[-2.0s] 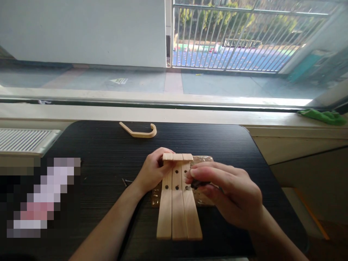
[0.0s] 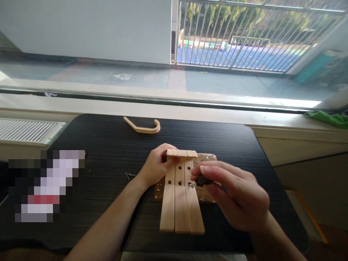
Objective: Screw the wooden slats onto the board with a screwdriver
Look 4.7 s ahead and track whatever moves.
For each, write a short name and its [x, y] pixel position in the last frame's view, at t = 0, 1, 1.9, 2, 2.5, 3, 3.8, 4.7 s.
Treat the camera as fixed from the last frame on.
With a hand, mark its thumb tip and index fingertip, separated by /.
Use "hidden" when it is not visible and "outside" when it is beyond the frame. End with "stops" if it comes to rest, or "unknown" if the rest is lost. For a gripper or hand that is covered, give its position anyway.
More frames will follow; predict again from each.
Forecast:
right hand: [209, 187]/[196, 172] [201, 186]/[193, 176] [209, 178]/[196, 157] [208, 178]/[197, 159] [199, 178]/[192, 168] [199, 182]/[192, 164] [207, 186]/[207, 174] [207, 189]/[207, 181]

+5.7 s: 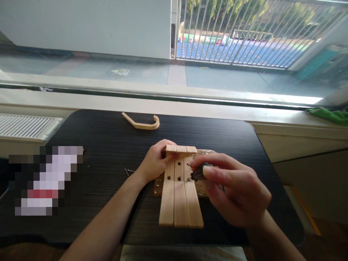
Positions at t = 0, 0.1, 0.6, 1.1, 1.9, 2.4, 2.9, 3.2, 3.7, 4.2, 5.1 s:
black-handled screwdriver: [199, 173] [198, 174] [198, 169] [199, 173] [196, 173] [197, 175] [194, 176] [201, 173] [206, 185] [200, 185] [206, 174]
right hand: [207, 182]/[203, 176] [206, 182]/[202, 176] [202, 178]/[202, 167] [200, 181]/[199, 174] [208, 182]/[197, 174] [203, 181]/[198, 175] [194, 181]/[190, 176] [213, 180]/[203, 167] [217, 194]/[212, 192] [217, 185]/[212, 198] [223, 180]/[213, 177]

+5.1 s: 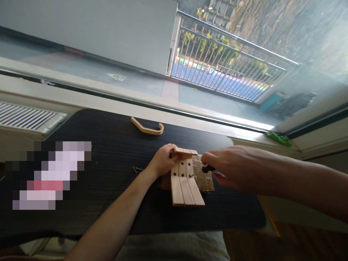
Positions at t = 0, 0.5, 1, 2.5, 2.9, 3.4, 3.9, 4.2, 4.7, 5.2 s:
black-handled screwdriver: [207, 168] [213, 173] stops
wooden slat assembly: [184, 178] [189, 182] stops
left hand: [180, 155]/[178, 157] [183, 158]/[182, 160] [181, 159]/[184, 158] [186, 157]/[189, 153] stops
right hand: [218, 172]/[212, 170] [222, 175]/[218, 174] [217, 171]/[216, 174] [218, 172]/[213, 171] [217, 173]/[215, 172] [221, 175]/[211, 173] [215, 174]/[219, 171] [222, 173]/[221, 174] [225, 173]/[224, 177] [216, 175]/[214, 174]

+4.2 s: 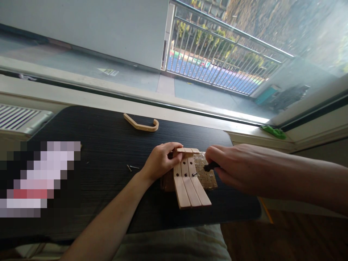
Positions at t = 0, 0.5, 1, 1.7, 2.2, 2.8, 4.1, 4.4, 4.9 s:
black-handled screwdriver: [210, 167] [210, 167] [209, 168] [206, 171] [204, 171] [206, 174] stops
right hand: [218, 168]/[217, 169] [222, 168]/[220, 172] [212, 170]/[210, 170] [211, 174]/[208, 175] [211, 171]/[214, 175] [212, 176]/[211, 180] [213, 174]/[217, 176] [215, 176]/[214, 178] [212, 172]/[214, 175]

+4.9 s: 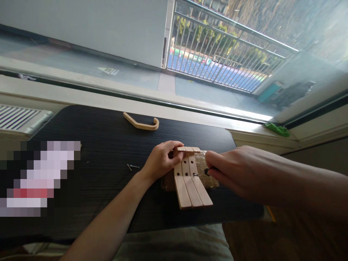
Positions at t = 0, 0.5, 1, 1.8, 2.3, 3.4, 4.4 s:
black-handled screwdriver: [208, 172] [211, 172] [212, 175] [215, 169] [217, 166] [213, 165] [214, 166]
right hand: [213, 171]/[216, 174] [219, 174]/[218, 178] [230, 181]/[223, 184] [220, 169]/[226, 172] [223, 169]/[221, 168] [212, 161]/[219, 167] [230, 168]/[223, 171]

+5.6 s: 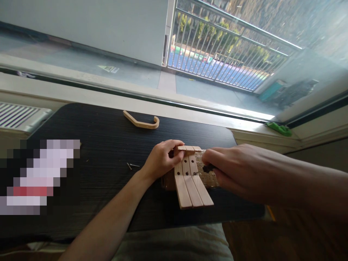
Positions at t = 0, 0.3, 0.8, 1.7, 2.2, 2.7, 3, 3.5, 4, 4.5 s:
black-handled screwdriver: [208, 168] [207, 168] [208, 168] [210, 166] [211, 162] [215, 162] [214, 165] [212, 167] [212, 165] [212, 161]
right hand: [210, 170]/[210, 172] [211, 170]/[214, 175] [215, 169]/[217, 174] [213, 168]/[220, 169] [210, 163]/[219, 166] [221, 166]/[217, 165] [222, 167]/[223, 170] [215, 169]/[216, 173] [219, 168]/[222, 171] [214, 159]/[222, 160]

